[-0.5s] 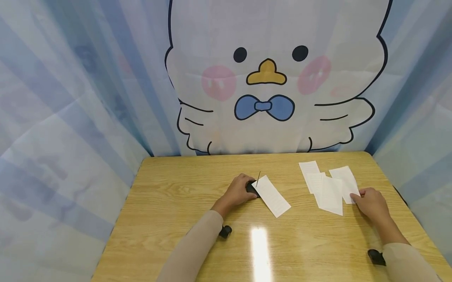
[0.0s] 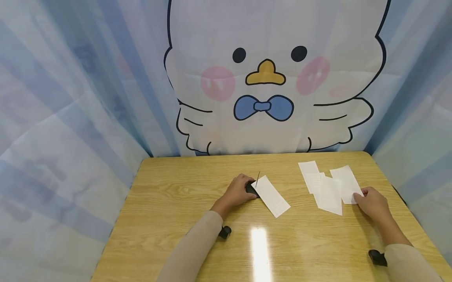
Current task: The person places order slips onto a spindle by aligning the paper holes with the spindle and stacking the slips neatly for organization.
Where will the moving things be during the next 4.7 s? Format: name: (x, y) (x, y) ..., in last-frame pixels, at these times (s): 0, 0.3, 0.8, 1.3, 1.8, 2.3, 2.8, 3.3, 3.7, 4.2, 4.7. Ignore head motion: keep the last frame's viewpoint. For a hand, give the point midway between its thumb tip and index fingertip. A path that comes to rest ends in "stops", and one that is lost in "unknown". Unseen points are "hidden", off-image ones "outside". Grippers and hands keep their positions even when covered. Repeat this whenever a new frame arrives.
white paper order slip: (347, 184) (348, 184) (355, 180) (354, 172) (343, 164) (331, 158) (315, 155) (301, 154) (292, 156) (285, 163) (281, 171)
left hand: (257, 186) (257, 186) (257, 187) (257, 186) (254, 179) (254, 163) (262, 148) (273, 140) (271, 143) (266, 150) (263, 157)
right hand: (359, 193) (362, 191) (371, 186) (370, 178) (356, 171) (345, 165) (330, 159) (318, 157) (308, 159) (300, 166) (294, 175)

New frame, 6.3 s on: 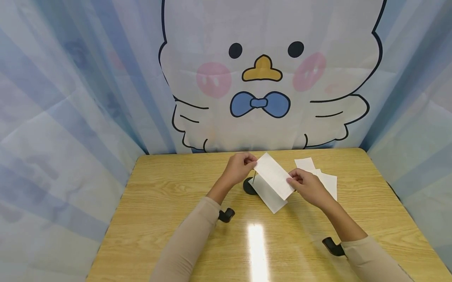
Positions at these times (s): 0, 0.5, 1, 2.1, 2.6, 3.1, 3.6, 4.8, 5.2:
white paper order slip: (275, 176) (274, 177) (274, 178) (273, 183) (272, 188) (270, 191) stops
left hand: (258, 163) (257, 164) (258, 164) (257, 167) (258, 173) (256, 176) (256, 178) (255, 178) (255, 183)
right hand: (287, 179) (286, 181) (285, 182) (285, 184) (284, 192) (282, 196) (283, 199) (298, 191) (316, 181)

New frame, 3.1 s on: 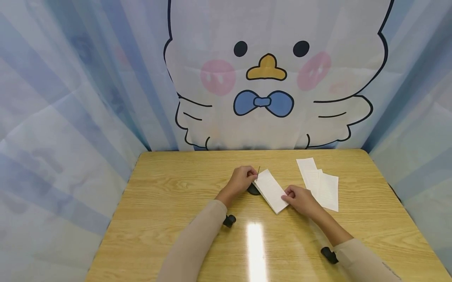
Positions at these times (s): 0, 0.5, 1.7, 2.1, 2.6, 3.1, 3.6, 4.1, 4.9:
right hand: (284, 196) (284, 198) (300, 190) (318, 181) (335, 185) (333, 194) (335, 191) stops

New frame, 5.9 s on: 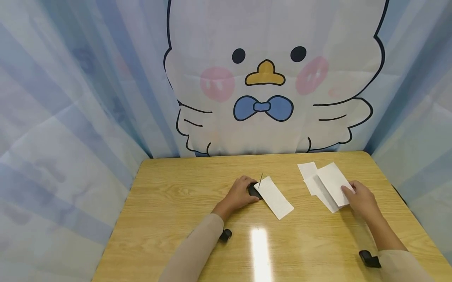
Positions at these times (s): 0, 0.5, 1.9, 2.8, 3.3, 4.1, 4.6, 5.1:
white paper order slip: (335, 185) (331, 178) (315, 157) (295, 160) (289, 169) (281, 178) stops
left hand: (259, 188) (259, 185) (282, 145) (277, 146) (272, 154) (264, 164) stops
right hand: (345, 185) (340, 177) (323, 158) (302, 160) (295, 171) (288, 180) stops

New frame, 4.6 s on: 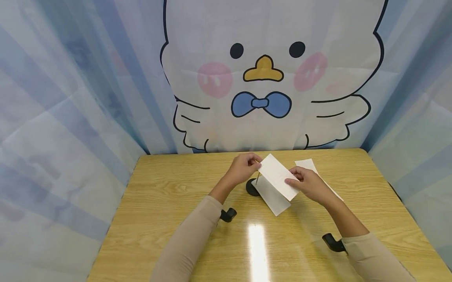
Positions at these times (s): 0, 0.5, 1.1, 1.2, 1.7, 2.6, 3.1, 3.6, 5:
white paper order slip: (279, 177) (279, 177) (278, 179) (278, 179) (276, 183) (272, 190) (272, 193) stops
white paper order slip: (330, 189) (330, 189) (330, 189) (330, 189) (330, 189) (330, 189) (330, 189) (330, 189) (318, 188)
left hand: (262, 163) (262, 163) (262, 164) (262, 164) (261, 170) (258, 176) (258, 179) (258, 180) (256, 184)
right hand: (285, 178) (285, 178) (284, 180) (284, 180) (283, 184) (282, 193) (282, 197) (283, 199) (324, 184)

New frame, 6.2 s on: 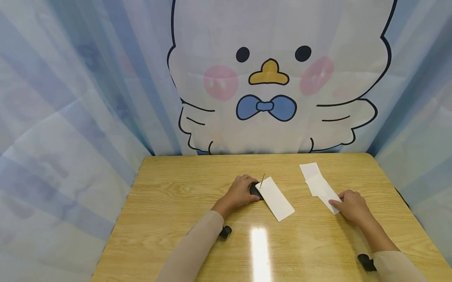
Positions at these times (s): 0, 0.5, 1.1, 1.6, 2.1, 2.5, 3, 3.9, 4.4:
white paper order slip: (325, 193) (326, 193) (329, 192) (332, 184) (332, 173) (332, 161) (317, 156) (294, 159) (289, 168)
left hand: (260, 189) (260, 188) (260, 187) (260, 185) (259, 169) (266, 158) (280, 148) (276, 146) (272, 153)
right hand: (335, 199) (335, 198) (338, 193) (343, 186) (343, 176) (343, 165) (330, 160) (305, 164) (299, 173)

